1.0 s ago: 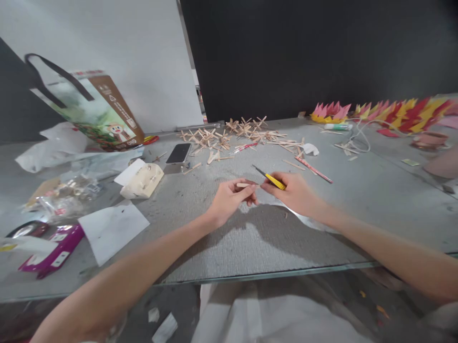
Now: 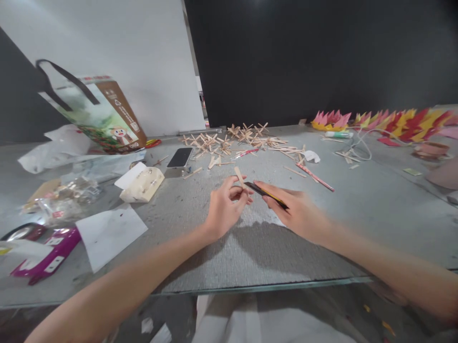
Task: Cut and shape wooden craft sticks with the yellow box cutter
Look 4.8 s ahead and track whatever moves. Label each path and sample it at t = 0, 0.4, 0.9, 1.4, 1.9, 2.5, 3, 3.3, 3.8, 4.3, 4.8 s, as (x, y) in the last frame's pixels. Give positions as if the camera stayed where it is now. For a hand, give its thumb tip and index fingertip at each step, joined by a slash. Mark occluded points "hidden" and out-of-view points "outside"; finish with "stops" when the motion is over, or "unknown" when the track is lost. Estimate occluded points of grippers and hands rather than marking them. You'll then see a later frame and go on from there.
yellow and black box cutter: (270, 195) (269, 198) (268, 199) (269, 197) (271, 196) (274, 199) (275, 199) (270, 202) (265, 202) stops
wooden craft stick: (241, 179) (243, 180) (244, 181) (242, 180) (244, 179) (248, 185) (255, 189) (256, 191) (254, 192) (254, 193) (246, 188)
left hand: (249, 191)/(246, 181) (248, 194)/(249, 183) (249, 193)/(249, 186) (251, 189)/(247, 182) (254, 189)/(250, 182) (255, 197)/(257, 188) (262, 209)/(258, 194) (263, 211)/(259, 198) (260, 212)/(261, 200) (257, 215)/(260, 221) (257, 203)/(252, 192)
right hand: (269, 200)/(255, 185) (269, 202)/(255, 186) (266, 201)/(253, 189) (262, 200)/(252, 187) (265, 199)/(255, 185) (272, 202)/(256, 191) (262, 201)/(259, 195) (262, 202)/(259, 201) (259, 205)/(254, 199) (257, 206)/(255, 200) (258, 205)/(257, 202)

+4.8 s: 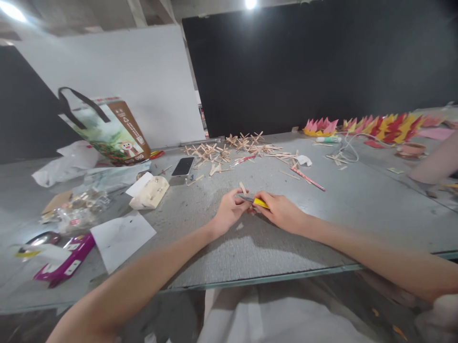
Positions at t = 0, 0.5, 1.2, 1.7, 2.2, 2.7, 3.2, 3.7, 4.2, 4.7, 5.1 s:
yellow and black box cutter: (260, 203) (271, 187) (271, 190) (271, 192) (270, 192) (267, 189) (264, 195) (263, 196) (273, 188) (278, 182) (269, 194)
wooden craft stick: (245, 191) (257, 195) (255, 202) (256, 204) (249, 206) (229, 177) (237, 185) (238, 186) (260, 198) (253, 190) (246, 191)
left hand: (255, 204)/(250, 195) (256, 198)/(256, 207) (259, 209)/(261, 211) (259, 210)/(258, 208) (257, 205)/(257, 207) (240, 184)/(230, 183) (248, 192)/(237, 180) (250, 195)/(235, 176) (262, 216)/(265, 196) (244, 185)/(251, 191) (255, 192)/(255, 198)
right hand: (256, 206)/(255, 203) (259, 196)/(257, 190) (257, 199)/(263, 201) (256, 200)/(263, 201) (259, 195)/(263, 195) (264, 193)/(258, 182) (262, 200)/(248, 188) (263, 203)/(248, 189) (261, 193)/(262, 193) (266, 185)/(273, 192) (258, 198)/(265, 202)

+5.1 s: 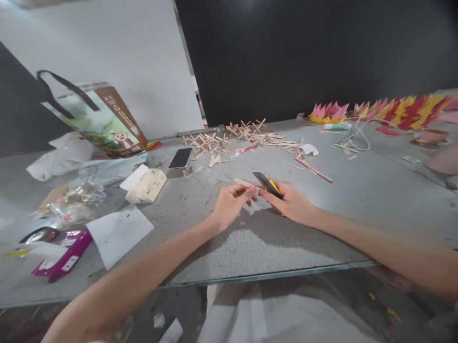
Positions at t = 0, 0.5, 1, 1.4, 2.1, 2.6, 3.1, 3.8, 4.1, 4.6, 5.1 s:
yellow and black box cutter: (272, 187) (267, 188) (266, 190) (265, 191) (263, 195) (262, 195) (262, 196) (266, 193) (271, 200) (270, 194) (267, 200)
wooden craft stick: (247, 184) (237, 173) (241, 177) (241, 178) (243, 181) (241, 181) (238, 177) (240, 179) (240, 179) (255, 185) (255, 188)
left hand: (256, 185)/(257, 191) (244, 183)/(238, 167) (246, 189)/(244, 171) (245, 191)/(245, 174) (243, 194)/(246, 178) (244, 192)/(246, 178) (249, 185)/(242, 175) (252, 186)/(246, 175) (252, 187)/(246, 174) (257, 204)/(255, 179) (256, 208)/(256, 181)
right hand: (260, 191)/(268, 196) (265, 192)/(259, 182) (266, 195)/(253, 181) (265, 196)/(251, 183) (263, 198)/(249, 186) (263, 199)/(248, 187) (257, 200)/(247, 189) (261, 198)/(251, 188) (261, 195)/(251, 186) (265, 195)/(258, 192) (268, 198)/(257, 196)

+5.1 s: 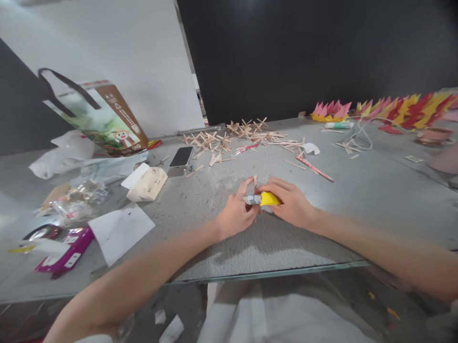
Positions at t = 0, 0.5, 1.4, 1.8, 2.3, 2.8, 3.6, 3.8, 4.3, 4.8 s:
yellow and black box cutter: (268, 199) (263, 200) (274, 181) (270, 178) (267, 183) (273, 178) (271, 181) (270, 182) (266, 186) (266, 187)
wooden craft stick: (255, 187) (256, 187) (241, 174) (240, 171) (240, 170) (250, 181) (245, 171) (242, 167) (243, 170) (243, 172)
left hand: (257, 207)/(257, 180) (256, 210)/(257, 180) (249, 181)/(243, 177) (247, 178)/(240, 182) (247, 178)/(239, 183) (253, 185)/(251, 191) (248, 179)/(249, 190) (245, 176)/(246, 187) (241, 180)/(244, 189) (243, 181)/(243, 191)
right hand: (269, 197)/(258, 195) (265, 200)/(257, 197) (266, 184)/(265, 180) (267, 182)/(264, 175) (266, 189)/(254, 177) (270, 183)/(259, 169) (270, 185)/(258, 172) (269, 187)/(257, 174) (268, 190)/(257, 176) (263, 192)/(254, 180)

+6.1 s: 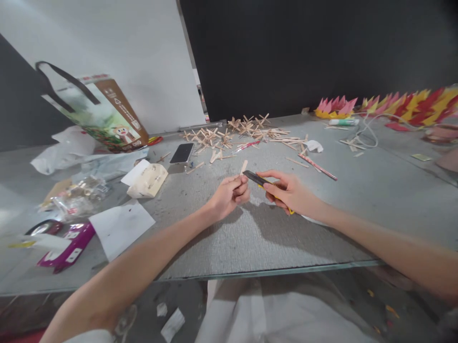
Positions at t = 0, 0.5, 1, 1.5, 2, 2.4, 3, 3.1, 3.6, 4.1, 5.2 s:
yellow and black box cutter: (269, 189) (275, 176) (271, 191) (271, 192) (264, 192) (264, 191) (263, 190) (262, 190) (276, 182) (271, 187) (266, 194)
wooden craft stick: (243, 171) (250, 174) (260, 190) (259, 190) (260, 198) hidden hidden hidden (252, 178) (258, 183) (258, 183)
left hand: (248, 179)/(242, 185) (254, 182)/(249, 191) (263, 198)/(259, 204) (265, 200)/(262, 205) (265, 202)/(261, 208) (265, 202)/(261, 207) (262, 205)/(264, 208) (260, 204)/(262, 208) (256, 184)/(257, 196) (261, 197)/(261, 202) (260, 200)/(262, 204)
right hand: (262, 186)/(255, 175) (266, 180)/(262, 176) (268, 189)/(259, 189) (271, 190)/(262, 192) (271, 198)/(263, 197) (271, 197)/(262, 195) (266, 194)/(260, 191) (266, 196)/(260, 192) (263, 182)/(261, 182) (259, 188)/(257, 186) (267, 194)/(261, 190)

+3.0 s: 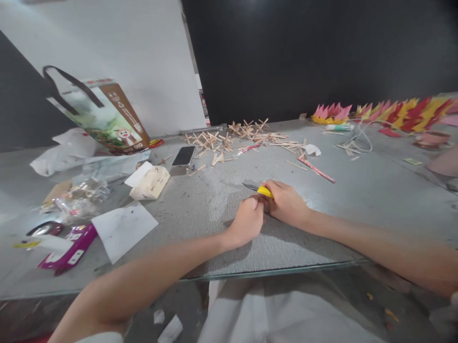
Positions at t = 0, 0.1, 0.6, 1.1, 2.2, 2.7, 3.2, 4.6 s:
yellow and black box cutter: (264, 191) (264, 192) (277, 184) (272, 189) (267, 196) (265, 198) (267, 201) (268, 204)
wooden craft stick: hidden hidden (254, 180) (259, 185) (260, 185) (258, 184) (258, 186) (260, 197)
left hand: (264, 206)/(266, 209) (262, 205)/(264, 209) (258, 186)/(259, 197) (263, 199)/(263, 203) (261, 202)/(264, 206) (267, 199)/(267, 203) (267, 204)/(267, 203) (265, 189)/(265, 185)
right hand: (267, 196)/(262, 193) (267, 197)/(261, 194) (264, 184)/(263, 183) (261, 190)/(259, 187) (268, 196)/(262, 191) (269, 196)/(261, 193) (270, 198)/(261, 194) (273, 196)/(265, 197)

